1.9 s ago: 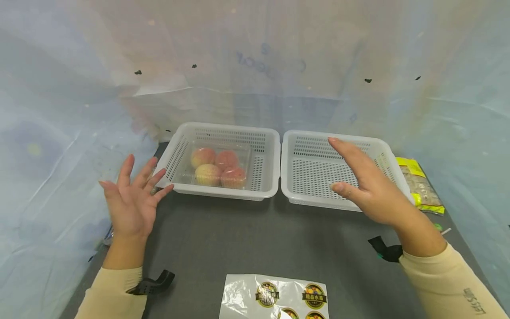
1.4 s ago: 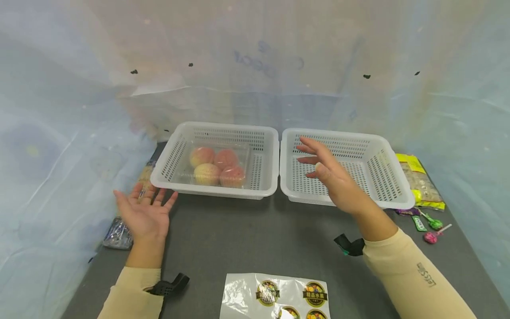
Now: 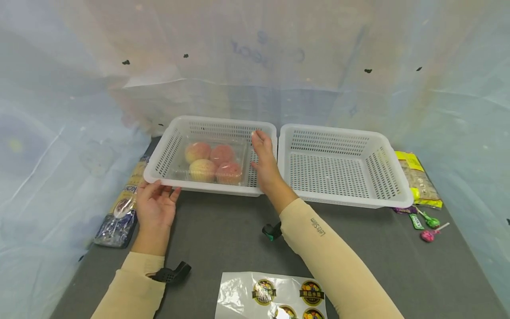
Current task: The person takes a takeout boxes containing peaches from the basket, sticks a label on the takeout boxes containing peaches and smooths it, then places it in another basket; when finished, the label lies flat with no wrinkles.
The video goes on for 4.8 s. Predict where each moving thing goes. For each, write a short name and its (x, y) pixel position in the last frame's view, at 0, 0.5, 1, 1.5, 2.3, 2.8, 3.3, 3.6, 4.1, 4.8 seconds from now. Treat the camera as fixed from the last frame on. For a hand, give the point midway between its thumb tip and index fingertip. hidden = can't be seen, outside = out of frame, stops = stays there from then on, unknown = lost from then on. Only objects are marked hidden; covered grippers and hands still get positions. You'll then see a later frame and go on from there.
clear plastic box of peaches: (213, 159) (213, 159) (211, 158) (211, 157) (213, 136) (217, 155) (242, 185) (253, 201) (268, 236) (280, 239)
right hand: (253, 132) (241, 141) (234, 150) (235, 150) (247, 135) (259, 151) (284, 179) (295, 195) (311, 226) (315, 229)

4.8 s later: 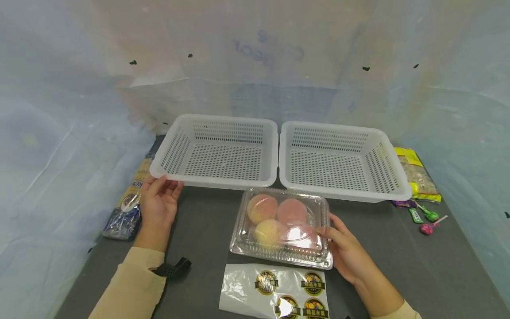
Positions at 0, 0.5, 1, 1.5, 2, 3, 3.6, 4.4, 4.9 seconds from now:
white sticker backing sheet: (274, 291) (274, 291) (274, 291) (274, 291) (283, 294) (289, 210) (287, 193) stops
round black and gold label: (266, 283) (266, 283) (266, 283) (266, 283) (278, 290) (288, 204) (285, 186) (284, 187) (282, 189)
left hand: (159, 173) (160, 180) (199, 217) (224, 262) (239, 286) (249, 200) (248, 187) (248, 187) (252, 192)
right hand: (316, 222) (318, 220) (323, 216) (346, 204) (352, 192) (332, 175) (303, 176) (296, 191) (290, 191)

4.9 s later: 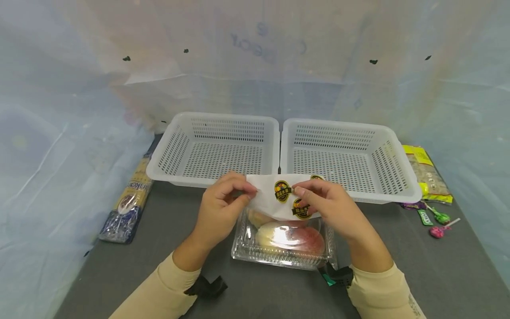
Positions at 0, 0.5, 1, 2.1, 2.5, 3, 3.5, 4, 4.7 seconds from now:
white sticker backing sheet: (285, 198) (284, 200) (281, 205) (283, 205) (287, 200) (285, 227) (281, 281) (286, 304) (260, 289)
round black and gold label: (283, 191) (283, 194) (280, 200) (286, 198) (298, 194) (306, 191) (312, 195) (310, 201) (303, 202)
left hand: (250, 195) (252, 199) (256, 201) (250, 197) (245, 193) (237, 211) (241, 278) (235, 308) (224, 262)
right hand: (292, 193) (289, 195) (283, 196) (289, 198) (306, 193) (314, 191) (321, 195) (317, 197) (308, 198)

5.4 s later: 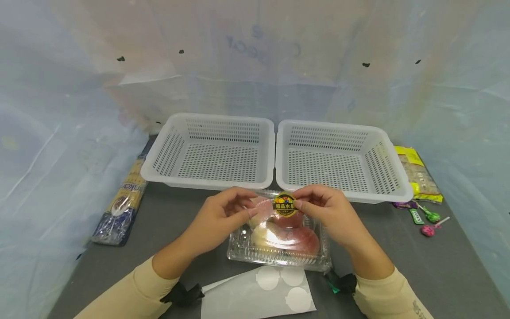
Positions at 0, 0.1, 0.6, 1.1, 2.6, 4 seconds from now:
round black and gold label: (284, 205) (282, 207) (279, 212) (281, 213) (283, 220) (282, 220)
left hand: (253, 207) (260, 206) (268, 209) (268, 209) (273, 220) (266, 231)
right hand: (291, 203) (288, 205) (285, 209) (285, 210) (285, 220) (285, 233)

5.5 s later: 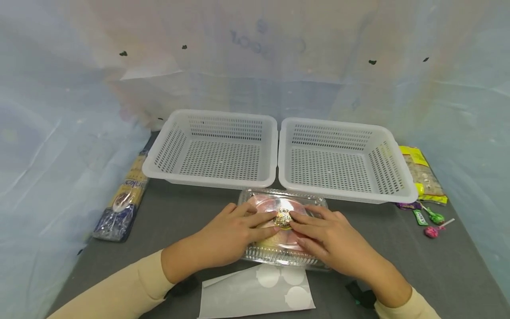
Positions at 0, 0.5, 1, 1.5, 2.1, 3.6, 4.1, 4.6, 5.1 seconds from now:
clear plastic box of peaches: (281, 227) (281, 227) (281, 227) (281, 227) (281, 227) (283, 231) (288, 232) (296, 218) (310, 184)
round black and gold label: (284, 218) (284, 219) (284, 219) (284, 219) (284, 219) (286, 222) (292, 222) (296, 206) (309, 172)
left hand: (260, 233) (255, 225) (219, 184) (214, 192) (228, 209) (244, 212) (247, 207) (250, 192) (261, 165)
right hand: (290, 234) (300, 233) (358, 199) (393, 204) (397, 195) (386, 191) stops

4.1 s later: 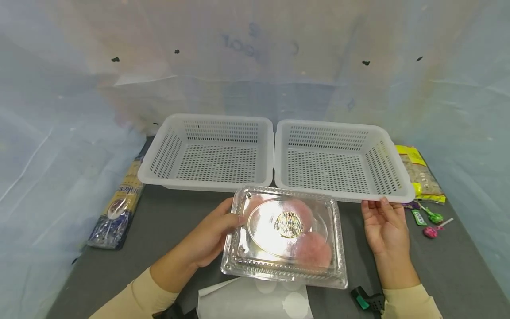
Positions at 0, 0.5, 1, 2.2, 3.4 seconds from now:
clear plastic box of peaches: (285, 236) (292, 221) (305, 187) (327, 158) (344, 167)
round black and gold label: (288, 225) (293, 210) (305, 174) (330, 146) (346, 159)
left hand: (244, 211) (246, 196) (256, 168) (290, 142) (314, 149)

